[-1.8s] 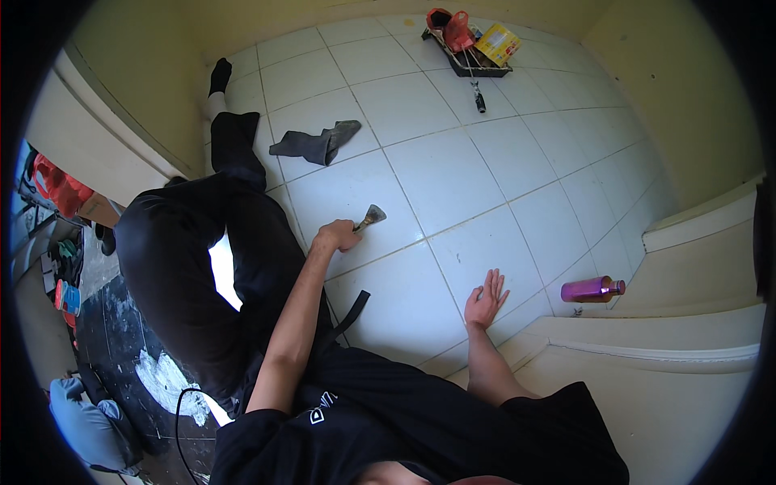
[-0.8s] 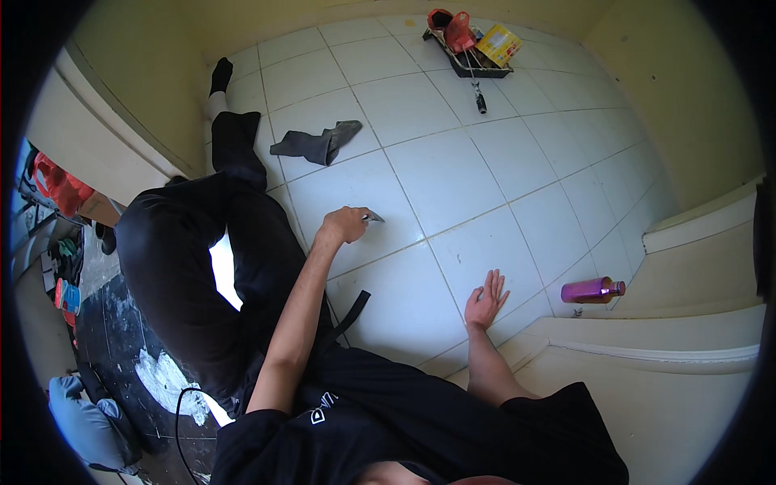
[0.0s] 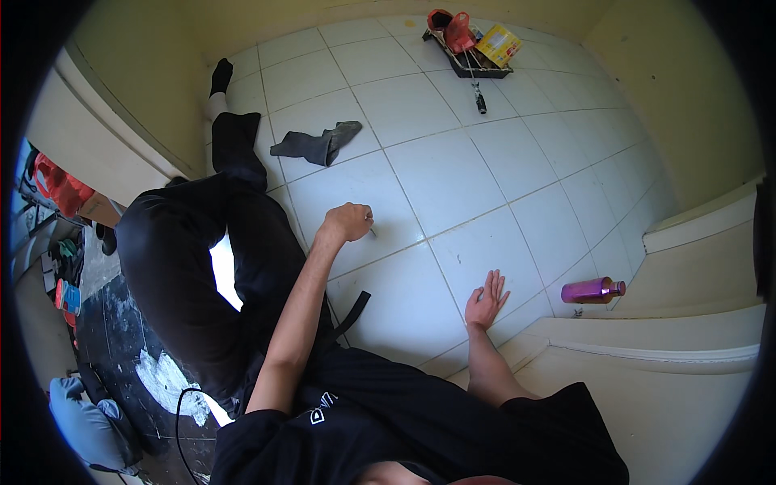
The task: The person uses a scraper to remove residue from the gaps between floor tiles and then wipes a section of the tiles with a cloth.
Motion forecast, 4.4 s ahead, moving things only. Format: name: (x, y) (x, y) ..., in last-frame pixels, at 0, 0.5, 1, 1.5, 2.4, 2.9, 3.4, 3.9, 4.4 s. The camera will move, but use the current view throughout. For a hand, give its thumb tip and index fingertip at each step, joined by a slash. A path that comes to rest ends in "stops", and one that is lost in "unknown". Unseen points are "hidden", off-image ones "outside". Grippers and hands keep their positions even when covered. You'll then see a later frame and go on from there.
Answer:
metal scraper: (370, 224) (374, 224) (372, 222) (379, 221) (362, 243) hidden hidden hidden hidden
left hand: (368, 222)/(366, 221) (371, 230)/(365, 226) (372, 221)/(368, 214) (376, 226)/(374, 217) (353, 228)/(352, 228) (357, 240)/(357, 239) stops

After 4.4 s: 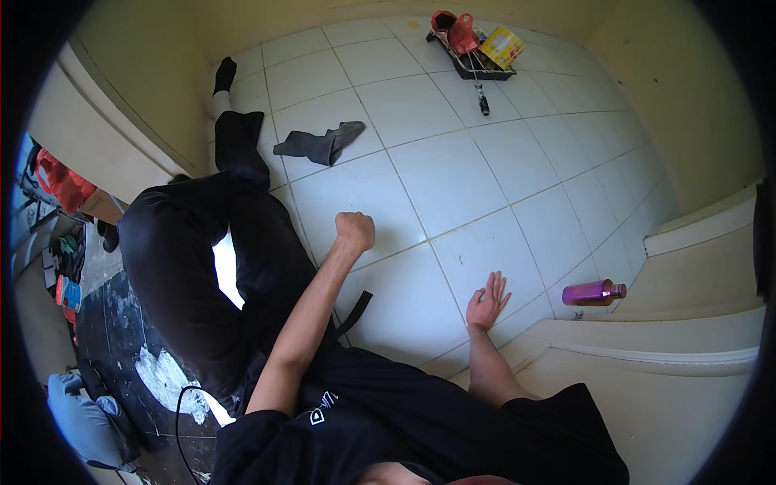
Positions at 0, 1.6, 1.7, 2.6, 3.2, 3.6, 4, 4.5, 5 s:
left hand: (361, 236)/(360, 237) (358, 237)/(358, 236) (359, 237)/(358, 236) (369, 231)/(369, 232) (367, 231)/(367, 230) (359, 235)/(356, 231) (359, 215)/(354, 216) (361, 215)/(354, 219) (364, 218)/(361, 218)

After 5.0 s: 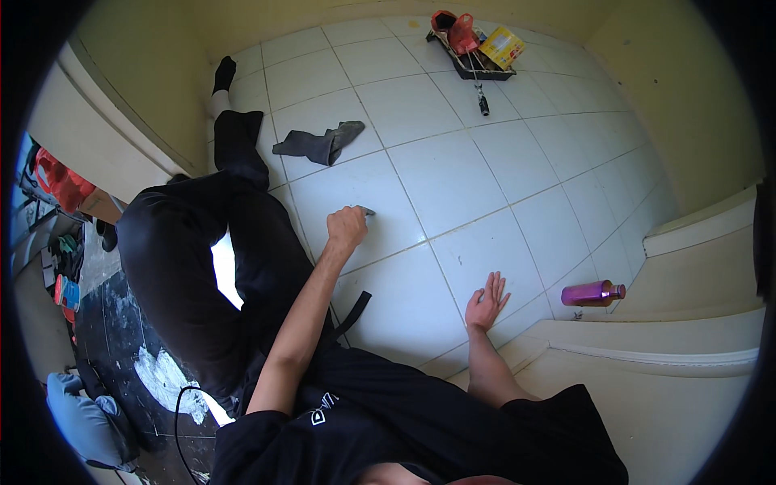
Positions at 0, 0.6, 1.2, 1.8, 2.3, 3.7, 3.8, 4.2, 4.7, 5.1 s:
metal scraper: (366, 212) (448, 205) (608, 287) (664, 331) (664, 296) (395, 209) (388, 211) (374, 220) (373, 226) (374, 226)
left hand: (363, 218)/(360, 217) (440, 222)/(450, 229) (621, 379)/(560, 377) (633, 471)/(589, 430) (612, 464)/(583, 415) (395, 219)/(390, 213) (386, 220)/(380, 219) (367, 235)/(361, 234) (360, 244)/(354, 242) (368, 239)/(357, 241)

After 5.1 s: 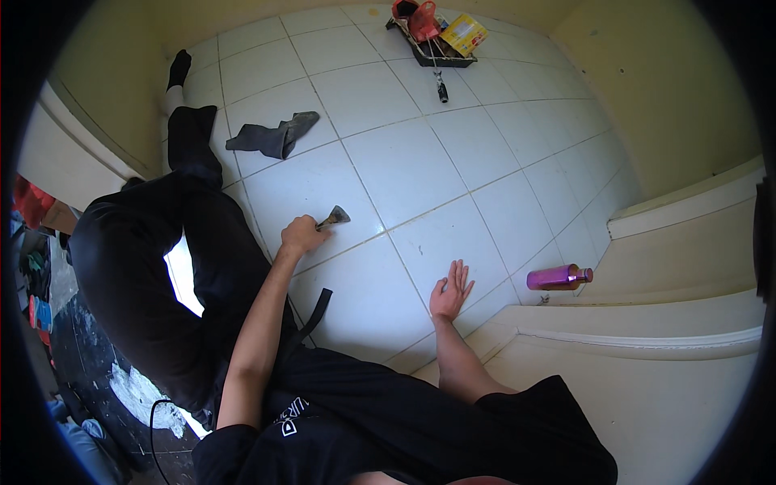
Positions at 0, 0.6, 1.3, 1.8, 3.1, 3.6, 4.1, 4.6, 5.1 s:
left hand: (326, 234)/(314, 236) (328, 226)/(318, 232) (326, 225)/(318, 230) (327, 224)/(317, 232) (328, 223)/(329, 205) stops

